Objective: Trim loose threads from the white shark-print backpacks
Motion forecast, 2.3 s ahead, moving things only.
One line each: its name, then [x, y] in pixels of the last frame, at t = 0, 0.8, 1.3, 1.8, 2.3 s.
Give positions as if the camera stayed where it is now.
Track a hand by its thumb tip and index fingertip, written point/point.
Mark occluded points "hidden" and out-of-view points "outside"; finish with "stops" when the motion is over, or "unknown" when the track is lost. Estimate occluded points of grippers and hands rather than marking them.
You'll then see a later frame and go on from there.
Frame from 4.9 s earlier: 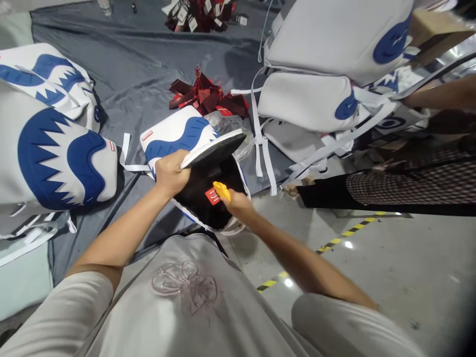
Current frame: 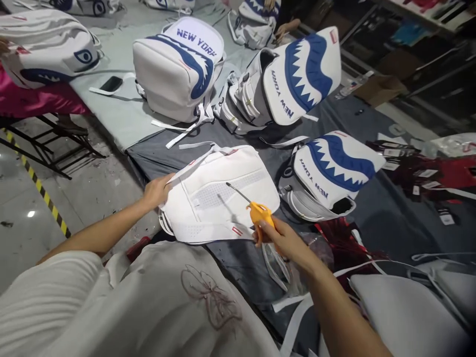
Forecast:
orange thread-trimming tool: [260, 216] [242, 197] [269, 222] [306, 257] [248, 286]
left hand: [173, 187]/[177, 176] [189, 173]/[197, 186] [208, 223]/[217, 202] [217, 204]/[215, 208] [205, 207]/[204, 195]
right hand: [261, 222]/[260, 231] [234, 199]/[236, 205] unknown

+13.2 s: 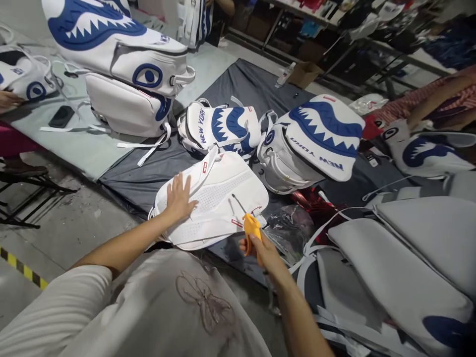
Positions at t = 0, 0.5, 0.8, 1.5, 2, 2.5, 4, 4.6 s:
orange thread-trimming tool: [251, 229] [230, 219] [236, 199] [295, 247] [260, 281] [217, 265] [225, 277] [234, 252]
white shark-print backpack: [210, 200] [216, 202] [215, 201] [222, 202] [228, 205] [227, 196] [230, 195] [233, 196]
left hand: [202, 200]/[196, 182] [183, 189]/[191, 203] [185, 194]/[191, 201] [213, 216]/[215, 219] [200, 217]/[201, 208] [191, 191]/[203, 203] [212, 219]/[219, 226] [206, 213]/[210, 215]
right hand: [243, 232]/[242, 231] [236, 209]/[241, 218] [229, 210]/[234, 221] [294, 253]/[295, 264] [260, 286]/[262, 289] [214, 276]/[217, 278] [222, 284]/[228, 286] [231, 254]/[236, 255]

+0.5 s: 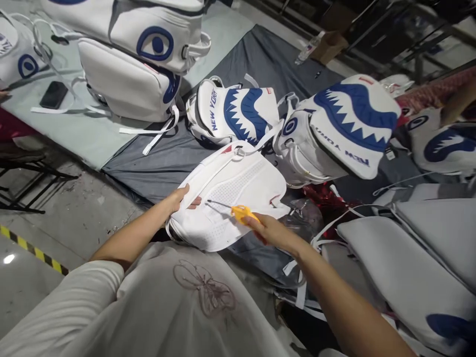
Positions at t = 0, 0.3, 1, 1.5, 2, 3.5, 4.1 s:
orange thread-trimming tool: [244, 215] [252, 196] [314, 247] [273, 277] [227, 258] [234, 269] [243, 245]
white shark-print backpack: [227, 196] [226, 195] [233, 195] [242, 201] [239, 190] [242, 188] [246, 190]
left hand: [192, 182]/[200, 196] [194, 187]/[199, 194] [224, 211]/[225, 213] [213, 214]/[212, 203] [201, 185]/[213, 197] [222, 214]/[228, 220] [216, 208]/[220, 209]
right hand: [251, 206]/[255, 215] [245, 208]/[249, 219] [314, 254]/[312, 263] [274, 282]/[274, 283] [224, 269]/[226, 270] [232, 276]/[237, 276] [241, 248]/[245, 247]

